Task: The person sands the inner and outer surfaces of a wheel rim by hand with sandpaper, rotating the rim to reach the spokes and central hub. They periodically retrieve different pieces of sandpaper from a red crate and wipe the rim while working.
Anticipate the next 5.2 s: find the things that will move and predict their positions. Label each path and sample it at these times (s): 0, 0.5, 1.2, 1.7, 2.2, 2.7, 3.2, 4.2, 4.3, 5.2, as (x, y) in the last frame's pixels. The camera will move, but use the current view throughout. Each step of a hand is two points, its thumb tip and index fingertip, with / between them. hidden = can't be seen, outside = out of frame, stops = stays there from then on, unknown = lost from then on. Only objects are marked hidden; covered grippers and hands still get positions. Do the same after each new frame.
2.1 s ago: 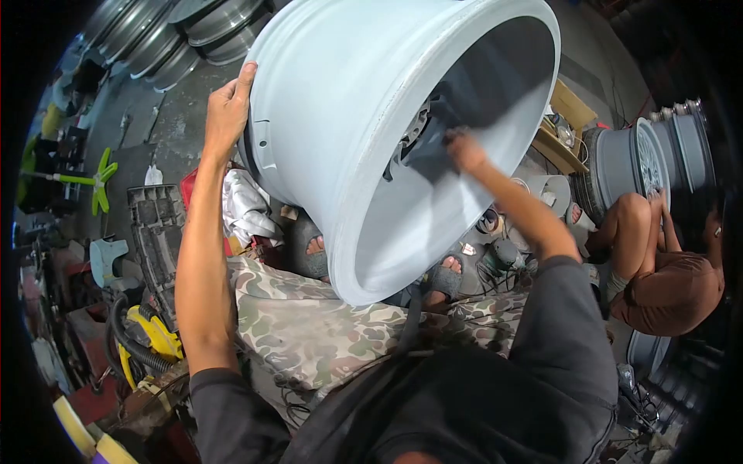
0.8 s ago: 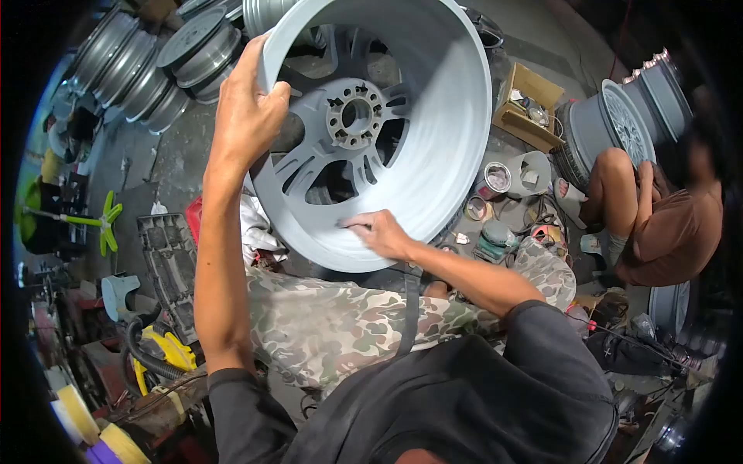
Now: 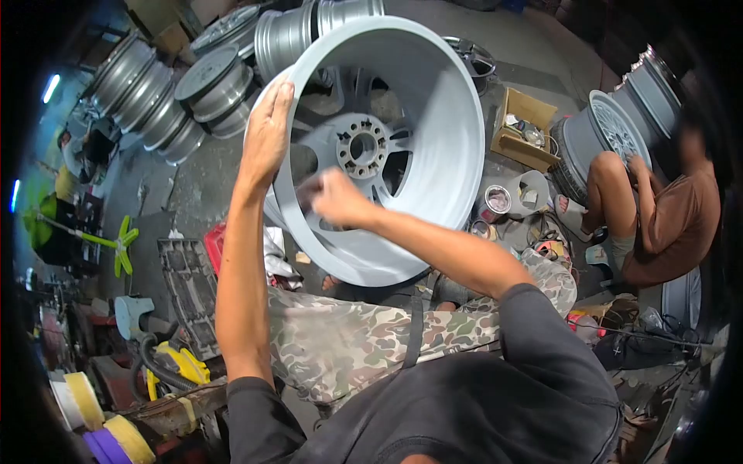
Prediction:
gray primed wheel rim: (374, 148) (385, 152) (391, 155) (382, 150) (387, 141) (378, 143) (381, 138) (377, 134) (377, 133) (371, 133)
purple sandpaper piece: (310, 189) (460, 174) (467, 220) (460, 190) (439, 174) (428, 185) (411, 160) (342, 152) (346, 172) (331, 157)
left hand: (287, 84)/(294, 75) (301, 89)/(303, 76) (338, 62)/(337, 54) (333, 95)/(333, 61) (332, 96)/(329, 59) (325, 95)/(324, 57) (332, 96)/(329, 58) (321, 96)/(322, 58) stops
right hand: (308, 196)/(301, 193) (465, 168)/(462, 161) (466, 217)/(468, 210) (459, 194)/(457, 187) (438, 186)/(436, 182) (427, 196)/(427, 195) (411, 154)/(408, 148) (352, 178)/(341, 170) (358, 191)/(348, 187) (349, 182)/(337, 176)

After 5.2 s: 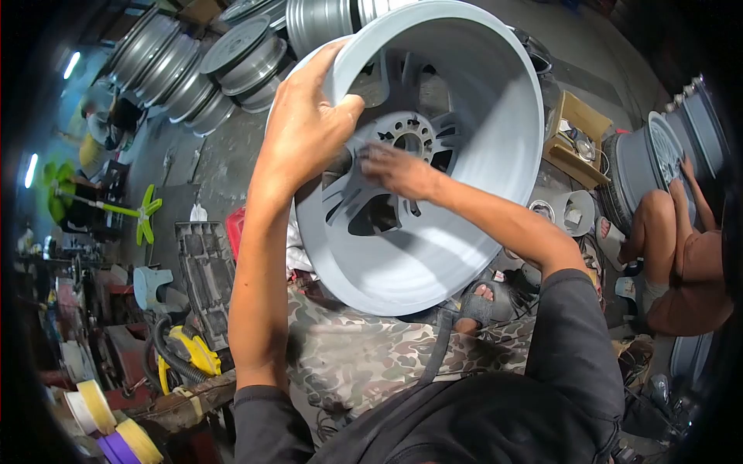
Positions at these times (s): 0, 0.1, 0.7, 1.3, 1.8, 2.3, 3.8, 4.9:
gray primed wheel rim: (414, 154) (417, 153) (427, 158) (431, 159) (432, 157) (425, 158) (429, 159) (433, 152)
purple sandpaper piece: (365, 157) (377, 121) (435, 173) (391, 210) (424, 196) (419, 192) (415, 187) (438, 147)
left hand: (348, 97)/(353, 44) (346, 99)/(349, 45) (347, 98)/(348, 52) (340, 94)/(344, 45) (340, 93)/(342, 47) (341, 96)/(343, 48) (347, 98)/(347, 54) (335, 95)/(334, 51)
right hand: (383, 187)/(370, 178) (387, 140)/(379, 129) (429, 172)/(428, 167) (398, 205)/(396, 206) (432, 194)/(430, 196) (416, 188)/(419, 188) (416, 186)/(414, 180) (437, 148)/(433, 137)

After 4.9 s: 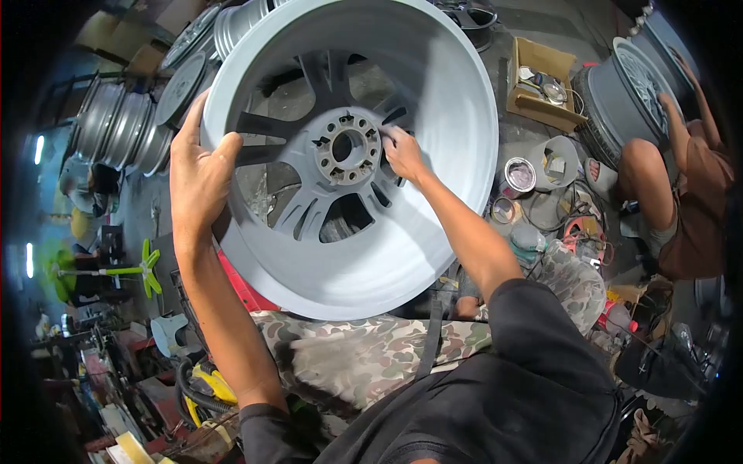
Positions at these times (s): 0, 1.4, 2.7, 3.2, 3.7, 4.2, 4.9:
gray primed wheel rim: (351, 152) (323, 170) (333, 164) (348, 148) (355, 144) (341, 139) (327, 136)
purple sandpaper piece: (387, 133) (302, 129) (341, 196) (396, 129) (395, 128) (387, 118) (395, 113)
left hand: (232, 136)/(224, 92) (236, 138)/(228, 91) (235, 138)/(225, 92) (240, 137)/(232, 91) (250, 138)/(240, 87) (244, 141)/(235, 88) (241, 141)/(232, 86)
right hand: (386, 135)/(380, 125) (302, 143)/(305, 137) (354, 208)/(349, 202) (397, 123)/(399, 130) (394, 126)/(394, 130) (385, 119)/(385, 119) (389, 114)/(390, 113)

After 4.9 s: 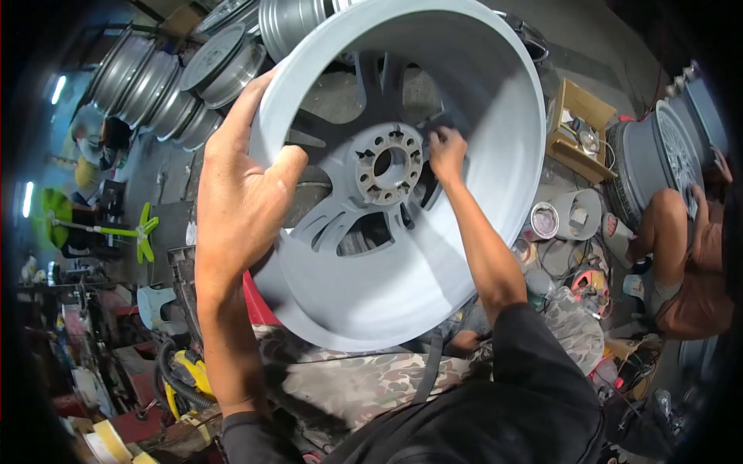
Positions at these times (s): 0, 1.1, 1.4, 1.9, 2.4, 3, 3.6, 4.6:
gray primed wheel rim: (395, 168) (393, 173) (382, 175) (385, 178) (380, 175) (378, 180) (374, 186) (369, 208)
purple sandpaper piece: (438, 135) (394, 100) (384, 110) (369, 133) (331, 147) (314, 157) (295, 161) (325, 220)
left hand: (288, 148)/(287, 73) (303, 152)/(303, 73) (295, 155)/(298, 73) (294, 139)/(289, 73) (290, 129)/(280, 75) (298, 134)/(295, 73) (290, 138)/(283, 77) (290, 166)/(321, 91)
right hand: (432, 134)/(433, 133) (388, 108)/(385, 96) (382, 114)/(379, 105) (379, 142)/(363, 127) (348, 159)/(328, 148) (325, 178)/(308, 167) (308, 180)/(292, 174) (352, 235)/(338, 232)

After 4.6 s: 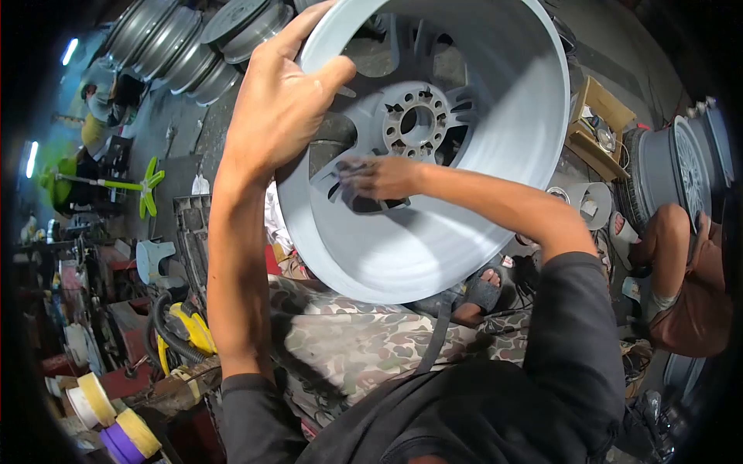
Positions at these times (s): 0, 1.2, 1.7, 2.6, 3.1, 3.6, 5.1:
gray primed wheel rim: (425, 132) (419, 138) (428, 140) (413, 144) (411, 146) (409, 146) (430, 149)
purple sandpaper piece: (345, 172) (347, 194) (351, 198) (357, 198) (360, 193) (359, 202) (419, 199)
left hand: (358, 75)/(390, 22) (348, 59)/(353, 6) (360, 59)/(364, 2) (355, 64)/(364, 13) (350, 60)/(358, 7) (349, 64)/(366, 5) (353, 70)/(355, 11)
right hand: (371, 190)/(357, 185) (356, 211)/(342, 195) (366, 211)/(354, 203) (367, 214)/(350, 196) (369, 204)/(361, 188) (373, 205)/(371, 197) (418, 187)/(415, 190)

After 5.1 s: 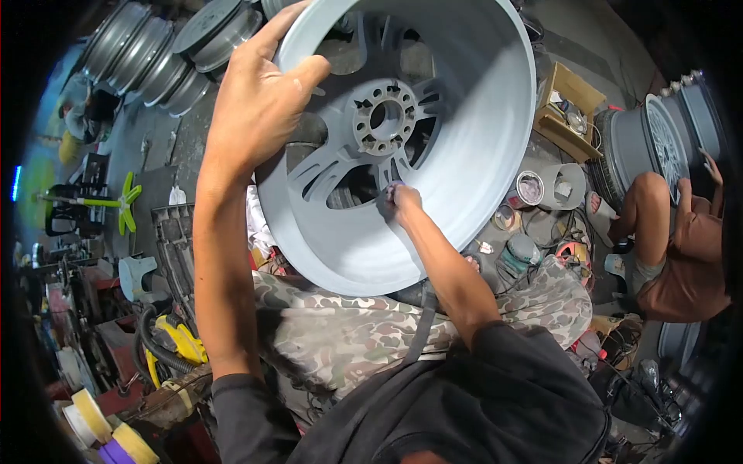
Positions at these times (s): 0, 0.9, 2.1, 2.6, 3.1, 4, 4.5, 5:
purple sandpaper piece: (392, 191) (383, 172) (414, 165) (403, 173) (398, 160) (399, 162) (407, 165) (410, 166)
left hand: (319, 62)/(320, 9) (328, 63)/(331, 11) (322, 59)/(318, 8) (320, 61)/(320, 9) (335, 62)/(336, 4) (320, 63)/(328, 8) stops
right hand: (390, 180)/(388, 182) (382, 171)/(376, 174) (412, 164)/(409, 166) (404, 167)/(399, 167) (398, 161)/(398, 153) (399, 160)/(396, 164) (406, 165)/(400, 171) (408, 172)/(399, 178)

